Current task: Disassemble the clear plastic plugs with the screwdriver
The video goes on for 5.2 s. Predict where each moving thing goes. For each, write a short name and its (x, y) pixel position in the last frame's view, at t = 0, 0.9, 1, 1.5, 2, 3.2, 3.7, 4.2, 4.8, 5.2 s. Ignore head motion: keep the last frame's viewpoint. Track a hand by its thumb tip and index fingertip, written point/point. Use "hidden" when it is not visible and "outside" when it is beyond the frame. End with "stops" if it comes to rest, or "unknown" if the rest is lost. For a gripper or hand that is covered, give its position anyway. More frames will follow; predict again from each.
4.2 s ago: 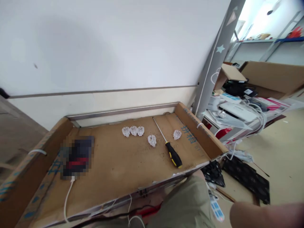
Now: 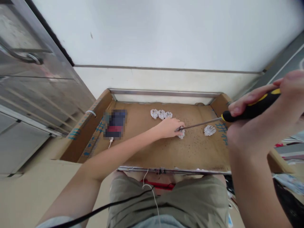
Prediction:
black and yellow screwdriver: hidden hidden hidden (231, 102) (227, 95) (211, 89) (214, 87) (213, 88) (212, 85) (212, 89)

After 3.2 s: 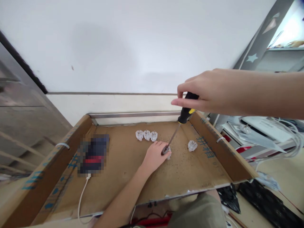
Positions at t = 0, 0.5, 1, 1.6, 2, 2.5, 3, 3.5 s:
right hand: (179, 102)/(188, 96) (187, 114)/(179, 100) (183, 111)/(178, 103) (184, 111)/(178, 103) (179, 108)/(179, 100) (178, 108)/(174, 101) (180, 107)/(172, 104) (183, 109)/(173, 102)

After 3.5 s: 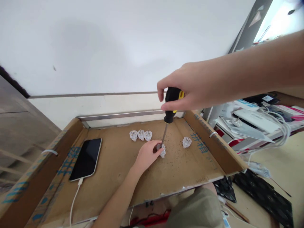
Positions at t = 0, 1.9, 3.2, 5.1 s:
black and yellow screwdriver: (170, 115) (175, 108) (171, 109) hidden
clear plastic plug: (162, 151) (169, 145) (165, 149) (166, 149)
left hand: (162, 149)/(162, 143) (104, 147)/(98, 136) (163, 148)/(163, 146) (163, 149)/(163, 145)
right hand: (169, 108)/(161, 101) (180, 103)/(164, 98) (174, 103)/(159, 94) unknown

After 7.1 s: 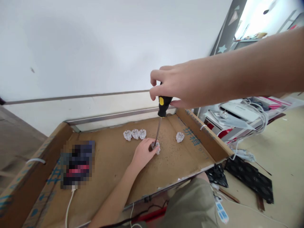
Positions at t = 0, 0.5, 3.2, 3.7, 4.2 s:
black and yellow screwdriver: (163, 110) (171, 108) (184, 112) (180, 116) (181, 115)
clear plastic plug: (157, 148) (158, 147) (160, 141) stops
right hand: (171, 103)/(159, 100) (183, 101)/(174, 97) (193, 112)/(188, 104) (189, 115)/(187, 103) (193, 113)/(189, 102)

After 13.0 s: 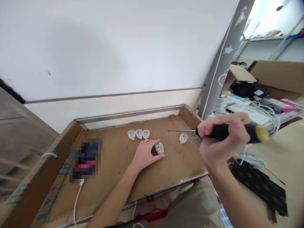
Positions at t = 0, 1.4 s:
black and yellow screwdriver: (203, 132) (181, 147)
clear plastic plug: (160, 148) (149, 134)
left hand: (163, 155)/(160, 141) (152, 144)/(150, 129)
right hand: (225, 118)/(218, 125) (151, 137)/(151, 133)

